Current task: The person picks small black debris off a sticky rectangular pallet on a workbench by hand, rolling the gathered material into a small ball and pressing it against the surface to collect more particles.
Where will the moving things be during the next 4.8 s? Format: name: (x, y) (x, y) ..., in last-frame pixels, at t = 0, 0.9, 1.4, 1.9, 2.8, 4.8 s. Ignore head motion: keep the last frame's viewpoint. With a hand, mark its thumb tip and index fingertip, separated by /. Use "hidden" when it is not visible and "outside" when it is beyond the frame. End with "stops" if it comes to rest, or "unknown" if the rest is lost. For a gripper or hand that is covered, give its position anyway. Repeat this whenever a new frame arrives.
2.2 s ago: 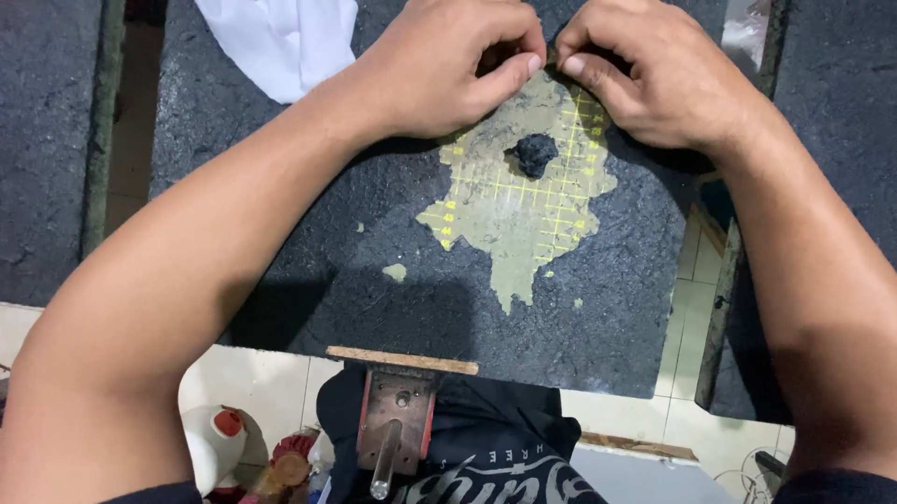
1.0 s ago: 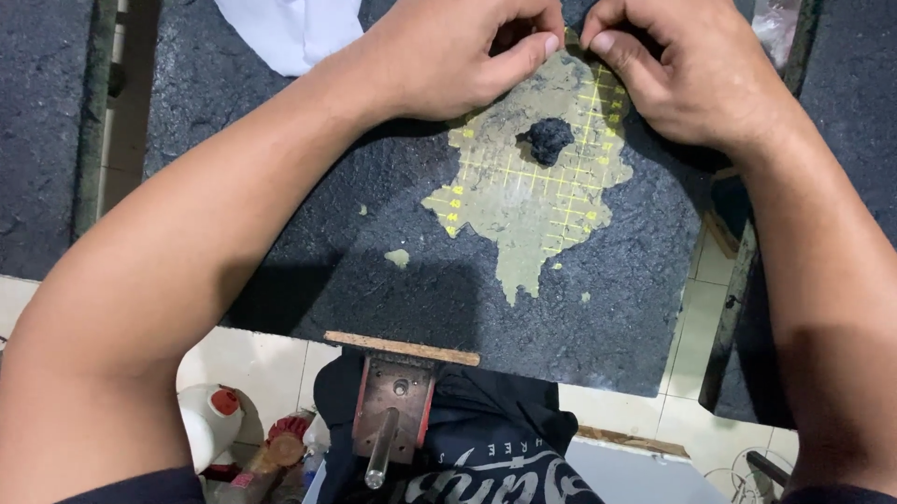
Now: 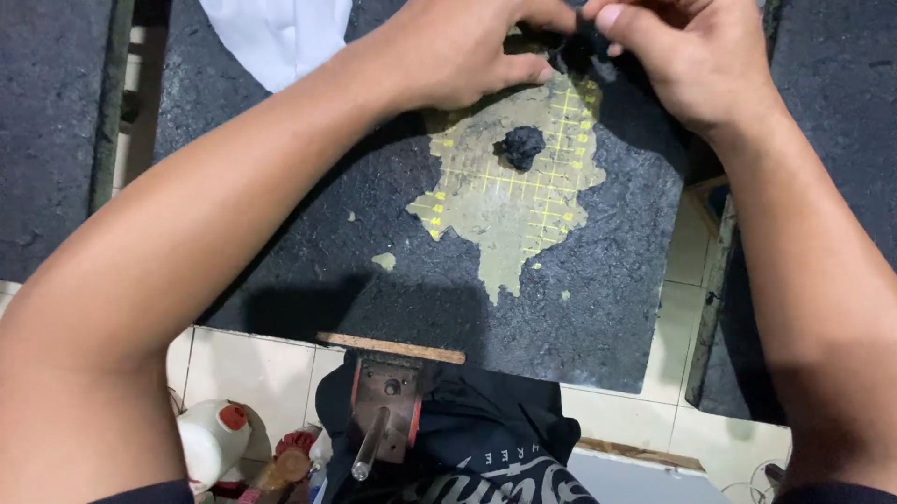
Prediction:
right hand: (605, 12)/(597, 1) (611, 23)/(613, 34) (568, 66)/(582, 67) (592, 28)/(592, 30) (551, 165)/(528, 102) (616, 25)/(625, 27)

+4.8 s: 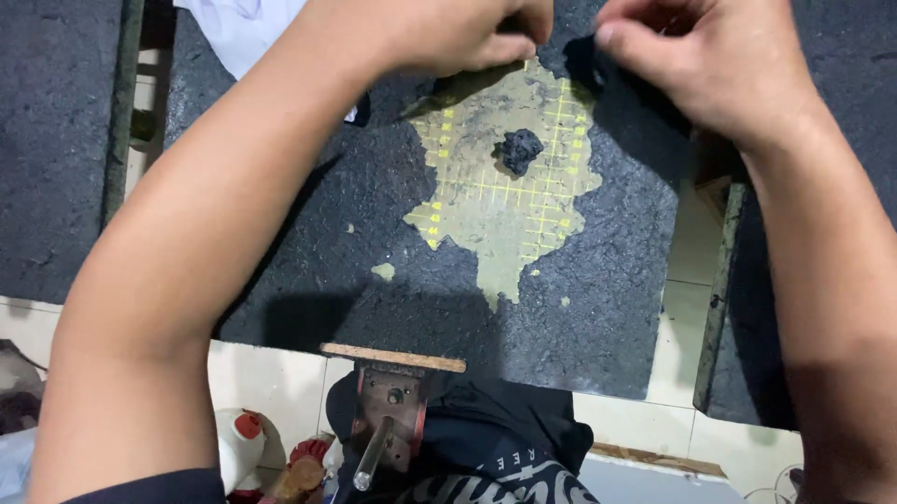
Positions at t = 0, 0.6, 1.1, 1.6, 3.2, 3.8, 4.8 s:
left hand: (530, 53)/(535, 47) (540, 32)/(520, 43) (545, 48)/(539, 43) (558, 62)/(558, 43) (547, 75)/(568, 58) (553, 68)/(561, 48) (564, 41)/(552, 40)
right hand: (606, 30)/(614, 32) (588, 80)/(605, 81) (594, 69)/(602, 57) (604, 24)/(582, 22) (582, 62)/(586, 64) (556, 76)/(569, 62) (574, 46)/(588, 55)

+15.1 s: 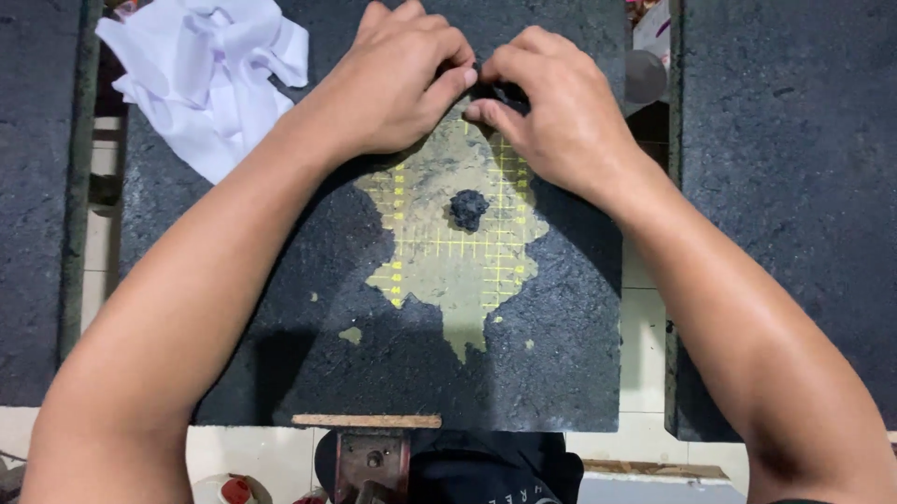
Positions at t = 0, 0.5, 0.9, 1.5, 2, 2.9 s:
left hand: (473, 75)/(462, 82) (465, 111)/(480, 76) (482, 95)/(466, 83) (481, 72)/(466, 87) (473, 66)/(446, 99) (474, 89)/(460, 86)
right hand: (472, 106)/(484, 83) (481, 92)/(503, 100) (504, 84)/(500, 71) (492, 85)/(496, 86) (499, 82)/(492, 80) (480, 90)/(486, 79)

